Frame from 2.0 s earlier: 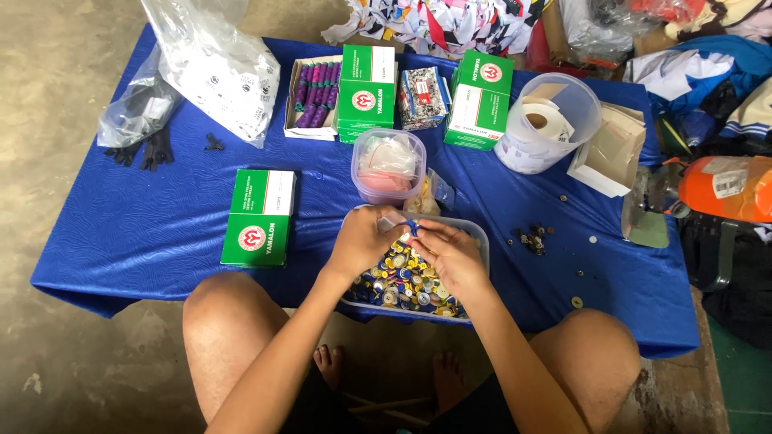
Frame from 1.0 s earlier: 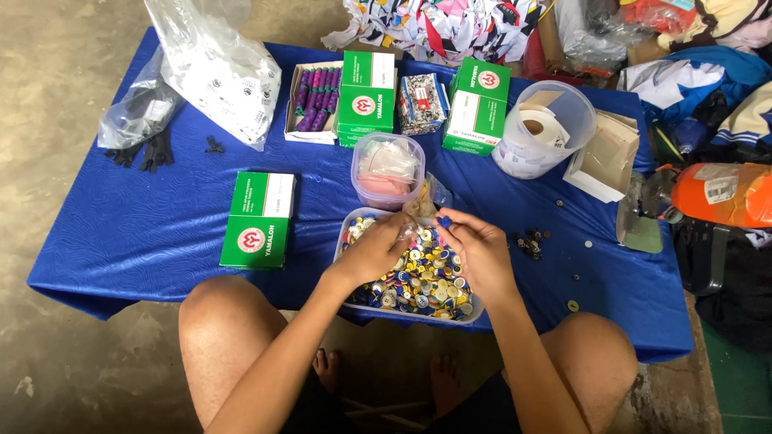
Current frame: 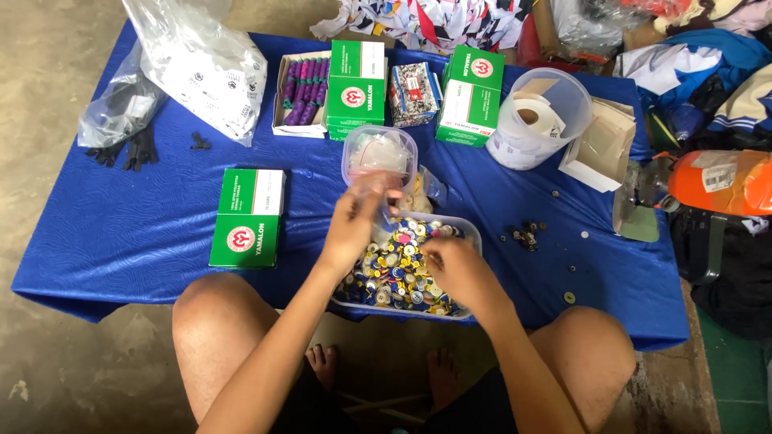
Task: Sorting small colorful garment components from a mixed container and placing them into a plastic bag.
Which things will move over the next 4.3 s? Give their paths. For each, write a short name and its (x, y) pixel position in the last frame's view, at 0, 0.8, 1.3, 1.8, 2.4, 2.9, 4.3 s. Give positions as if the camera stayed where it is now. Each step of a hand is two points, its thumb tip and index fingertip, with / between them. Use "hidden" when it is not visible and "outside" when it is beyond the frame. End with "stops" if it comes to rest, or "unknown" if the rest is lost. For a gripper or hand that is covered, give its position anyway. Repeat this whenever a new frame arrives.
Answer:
small clear plastic bag: (384, 207) (413, 251) (401, 241) (391, 230) (385, 225) (393, 232) (406, 219)
blue button: hidden hidden (413, 247) (413, 231) (413, 226) (415, 231) hidden
left hand: (379, 185)/(390, 178) (419, 260)/(419, 255) (413, 253)/(414, 243) (415, 233)/(416, 228) (409, 228)/(409, 218) (410, 233)/(421, 222) (420, 231)/(415, 206)
right hand: (431, 260)/(419, 256) (430, 270)/(432, 262) (419, 256)/(412, 250) (423, 240)/(414, 229) (426, 237)/(416, 219) (418, 239)/(411, 224) (436, 224)/(427, 216)

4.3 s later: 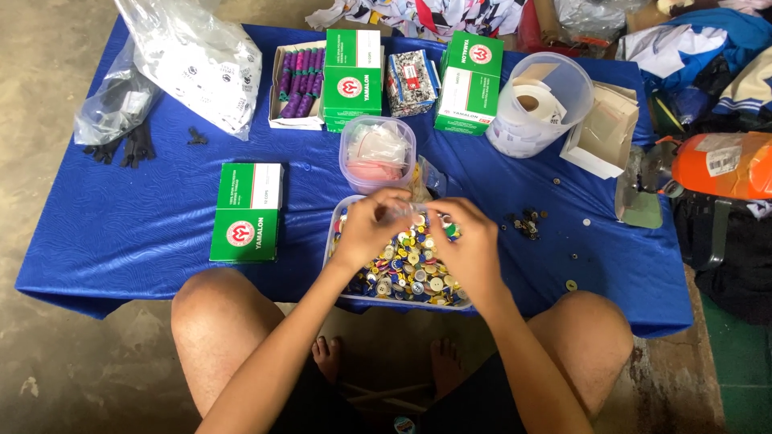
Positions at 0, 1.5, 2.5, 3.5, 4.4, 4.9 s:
small clear plastic bag: (403, 210) (388, 226) (390, 226) (416, 259) (404, 236) (384, 223)
left hand: (418, 221)/(413, 196) (405, 232)/(405, 227) (409, 234)/(414, 228) (423, 268)/(427, 259) (423, 242)/(425, 237) (399, 224)/(406, 223)
right hand: (434, 213)/(424, 206) (422, 237)/(417, 227) (421, 239)/(409, 220) (447, 267)/(445, 267) (428, 247)/(421, 239) (447, 231)/(438, 222)

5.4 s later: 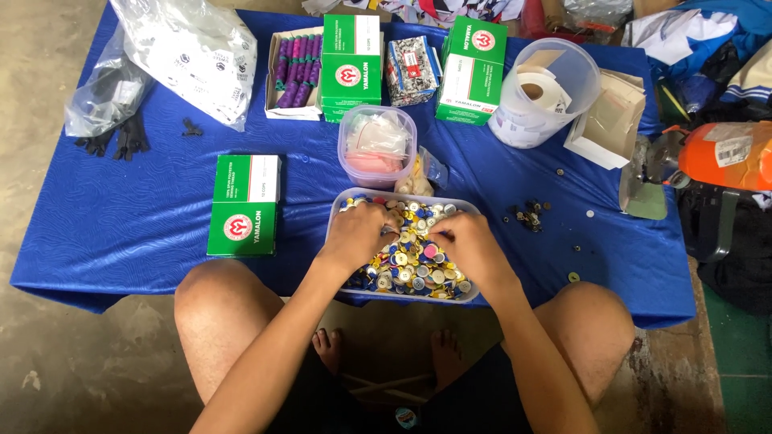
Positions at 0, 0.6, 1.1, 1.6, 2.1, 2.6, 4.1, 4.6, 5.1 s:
small clear plastic bag: (388, 230) (386, 221) (387, 219) (383, 210) (383, 217) (381, 230) (389, 224) (388, 222) (377, 213)
left hand: (395, 235)/(400, 232) (397, 223)/(402, 222) (397, 222)/(402, 220) (409, 208)/(417, 202) (395, 224)/(401, 215) (387, 234)/(388, 229) (409, 238)/(420, 217) (409, 223)/(415, 218) (394, 216)/(397, 212)
right hand: (431, 236)/(427, 233) (431, 226)/(426, 222) (419, 218)/(420, 208) (417, 216)/(418, 202) (446, 196)/(444, 209) (399, 254)/(402, 245) (424, 212)/(400, 214) (424, 208)/(402, 212) (413, 218)/(399, 211)

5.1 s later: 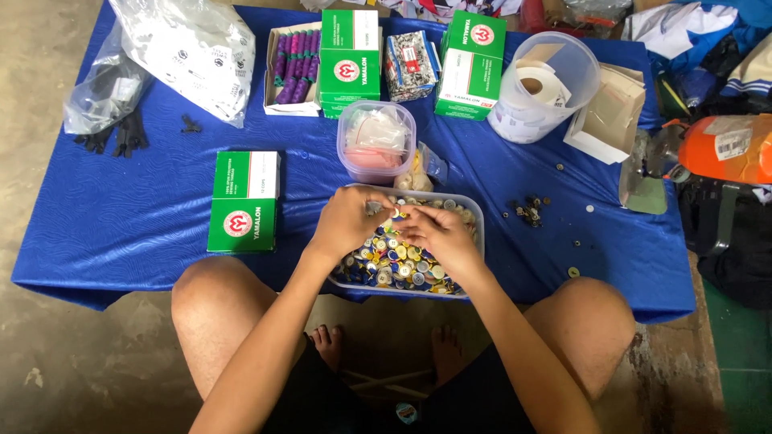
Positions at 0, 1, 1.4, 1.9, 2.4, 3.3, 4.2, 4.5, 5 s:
small clear plastic bag: (375, 209) (396, 227) (389, 224) (396, 225) (393, 216) (390, 220) (394, 218) (391, 218) (387, 221)
handful of blue buttons: (428, 222) (453, 212) (440, 236) hidden hidden hidden hidden hidden hidden
left hand: (392, 211)/(396, 207) (402, 239)/(406, 225) (395, 227)/(397, 222) (401, 229)/(407, 222) (413, 223)/(416, 216) (391, 224)/(396, 222) stops
right hand: (411, 213)/(397, 207) (457, 202)/(444, 200) (424, 243)/(429, 230) (436, 245)/(436, 238) (423, 219)/(421, 224) (408, 229)/(406, 221) (404, 230)/(407, 223) (399, 232)/(402, 223) (403, 228)/(402, 227)

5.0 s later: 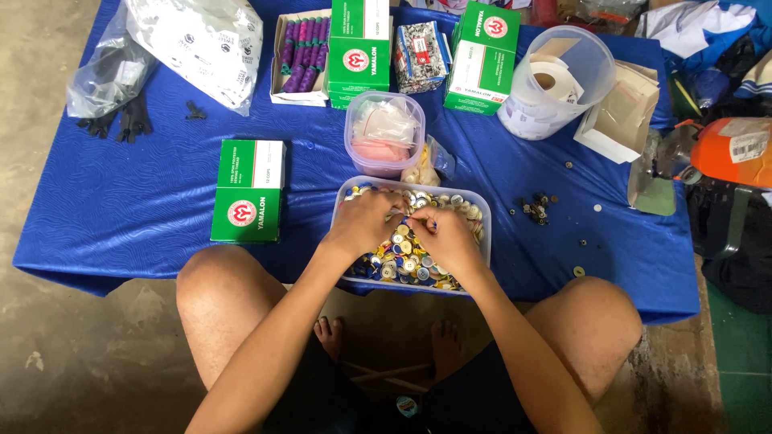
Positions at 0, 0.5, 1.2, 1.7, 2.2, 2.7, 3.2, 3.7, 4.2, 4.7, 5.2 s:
small clear plastic bag: (394, 215) (396, 216) (396, 221) (396, 224) (392, 215) (386, 204) (387, 201) (401, 209) (397, 200) (420, 218) (416, 214)
handful of blue buttons: hidden hidden hidden hidden hidden hidden hidden (424, 224) (440, 217) (458, 209) (443, 209)
blue button: hidden hidden hidden hidden (405, 219) (417, 204) (417, 204) hidden hidden hidden hidden
left hand: (399, 215)/(403, 211) (393, 219)/(397, 215) (393, 224)/(394, 222) (388, 225)/(388, 224) (396, 218)/(400, 215) (408, 205)/(414, 200) (409, 200)/(418, 196) (426, 217)/(433, 205) (418, 201)/(426, 195) (434, 232)/(428, 198) (434, 234)/(427, 200)
right hand: (411, 222)/(409, 221) (417, 223)/(419, 222) (409, 230)/(409, 226) (407, 231)/(404, 228) (408, 225)/(402, 222) (420, 212)/(410, 213) (423, 211)/(412, 214) (435, 193)/(410, 197) (444, 221)/(427, 215) (459, 217)/(438, 191) (444, 227)/(430, 198)

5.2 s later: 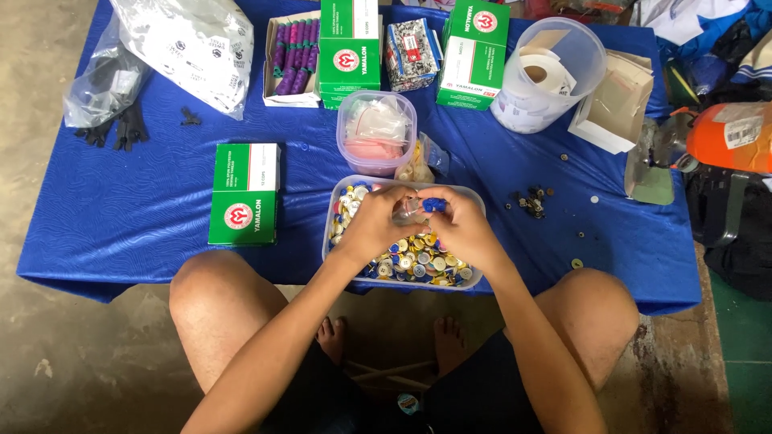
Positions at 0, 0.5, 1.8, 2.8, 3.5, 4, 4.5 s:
small clear plastic bag: (408, 211) (409, 211) (424, 194) (383, 200) (386, 199) stops
handful of blue buttons: (434, 205) (432, 205) (401, 202) hidden hidden hidden hidden
left hand: (426, 230)/(419, 197) (423, 226)/(419, 199) (431, 222)/(420, 198) (390, 208)/(383, 217) (410, 218)/(406, 199) (413, 213)/(411, 200) (420, 220)/(417, 199)
right hand: (436, 223)/(421, 195) (431, 214)/(427, 189) (446, 193)/(455, 173) (425, 220)/(413, 214) (424, 226)/(416, 209) (419, 219)/(416, 207) (418, 214)/(416, 203)

